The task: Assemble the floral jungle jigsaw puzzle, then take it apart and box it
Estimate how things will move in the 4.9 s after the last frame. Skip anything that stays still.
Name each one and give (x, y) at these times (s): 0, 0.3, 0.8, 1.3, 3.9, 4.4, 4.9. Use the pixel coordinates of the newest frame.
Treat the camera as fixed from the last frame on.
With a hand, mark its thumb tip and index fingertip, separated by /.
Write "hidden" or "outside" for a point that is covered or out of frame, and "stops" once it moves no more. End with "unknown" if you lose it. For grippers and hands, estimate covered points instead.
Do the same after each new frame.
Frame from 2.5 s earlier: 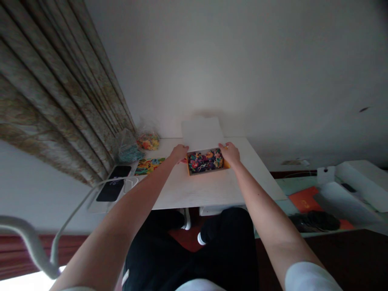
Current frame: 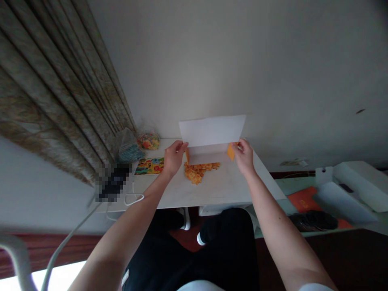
orange puzzle box: (210, 147) (208, 156) (210, 166) (210, 170) (236, 139) stops
pile of jigsaw pieces: (199, 171) (199, 171) hidden hidden (200, 162) (198, 165) (198, 151)
left hand: (186, 144)/(185, 148) (186, 148)/(185, 152) (187, 154)/(187, 154) unknown
right hand: (231, 143)/(231, 142) (229, 144)/(226, 145) (227, 152)/(225, 155) (225, 155)/(216, 158) (234, 140)/(239, 143) (201, 160)/(206, 156) (198, 147)/(202, 144)

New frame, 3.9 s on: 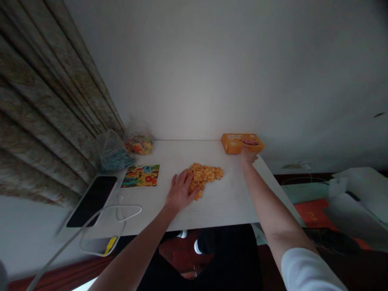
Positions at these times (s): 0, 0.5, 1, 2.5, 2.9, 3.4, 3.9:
pile of jigsaw pieces: (202, 175) (199, 176) (199, 157) (197, 151) stops
left hand: (196, 188)/(193, 175) (196, 183)/(190, 170) (195, 162)/(188, 153) (174, 143)/(165, 138) (175, 148)/(179, 145) (183, 153)/(183, 149) (187, 154)/(188, 150)
right hand: (240, 145)/(245, 148) (202, 169)/(207, 162) (199, 153)/(203, 148) (210, 145)/(214, 141) (216, 148)/(212, 141) (211, 148)/(212, 143) (204, 161)/(207, 156)

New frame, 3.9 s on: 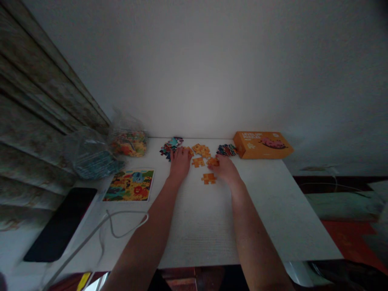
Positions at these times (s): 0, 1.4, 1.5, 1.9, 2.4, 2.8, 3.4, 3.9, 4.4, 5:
pile of jigsaw pieces: (201, 154) (200, 151) (200, 151) (200, 151) (203, 151) (204, 150) (196, 151) (199, 149) (196, 150) (193, 152)
left hand: (189, 157)/(190, 151) (200, 165)/(201, 157) (197, 165)/(198, 156) (187, 157)/(190, 155) (197, 157)/(199, 144) (196, 151)/(200, 149) (214, 183)/(208, 173) (199, 158)/(202, 157) (177, 149)/(169, 139) (186, 151)/(184, 143)
right hand: (209, 166)/(213, 160) (206, 153)/(205, 147) (204, 154)/(204, 146) (202, 158)/(204, 147) (204, 158)/(203, 146) (205, 155)/(203, 148) (217, 151)/(211, 146) (221, 150)/(225, 143) (213, 150)/(219, 144) (194, 164)/(192, 149)

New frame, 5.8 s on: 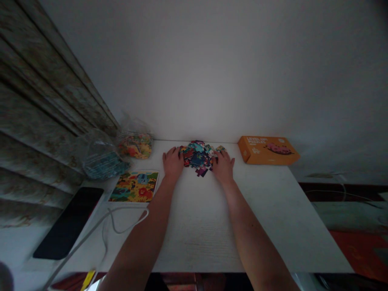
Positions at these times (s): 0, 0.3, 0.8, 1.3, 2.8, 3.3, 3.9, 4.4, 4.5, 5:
folded puzzle picture leaflet: (135, 187) (135, 187) (135, 187) (135, 187) (135, 187) (135, 187) (135, 187) (135, 187) (138, 189) (173, 185)
pile of jigsaw pieces: (199, 157) (199, 156) (203, 158) (204, 156) (202, 156) (203, 158) (197, 165) (206, 181) stops
left hand: (181, 153)/(182, 147) (197, 163)/(199, 151) (188, 157)/(192, 152) (187, 157)/(187, 151) (190, 157)/(188, 149) (166, 168)/(167, 159) (146, 186)/(150, 173) (154, 179)/(149, 173) (152, 179)/(148, 174) (167, 163)/(166, 164)
right hand: (214, 156)/(212, 152) (200, 161)/(197, 152) (213, 157)/(211, 154) (194, 170)/(193, 159) (210, 157)/(213, 151) (206, 157)/(211, 152) (196, 170)/(199, 164) (198, 190)/(201, 182) (198, 190)/(201, 184) (203, 192)/(198, 189)

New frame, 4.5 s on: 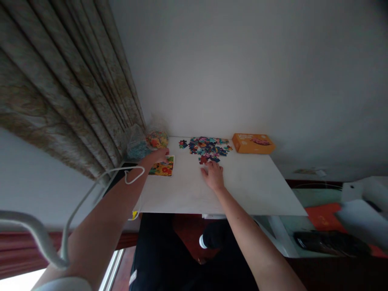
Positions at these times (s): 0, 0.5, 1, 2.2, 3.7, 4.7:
folded puzzle picture leaflet: (161, 166) (188, 159) (196, 173) (206, 179) (200, 183) (201, 179)
left hand: (170, 161)/(168, 157) (183, 146)/(182, 147) (191, 169)/(188, 160) (208, 164)/(204, 170) unknown

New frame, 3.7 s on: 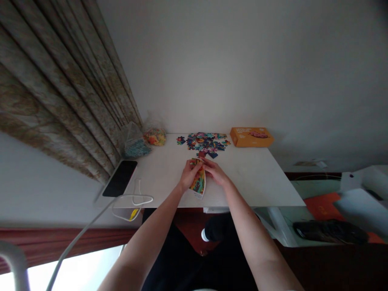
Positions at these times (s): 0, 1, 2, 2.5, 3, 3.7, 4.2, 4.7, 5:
folded puzzle picture leaflet: (198, 178) (198, 174) (197, 173) (200, 173) (200, 174) (198, 171) (189, 163) (200, 174) (207, 167)
right hand: (202, 167)/(199, 159) (202, 166)/(202, 163) (199, 168)/(197, 173) (203, 167)/(200, 174) (203, 169)/(198, 173) (212, 173)/(213, 170) (214, 171)/(212, 167) (208, 167)/(197, 169) (212, 165)/(205, 164)

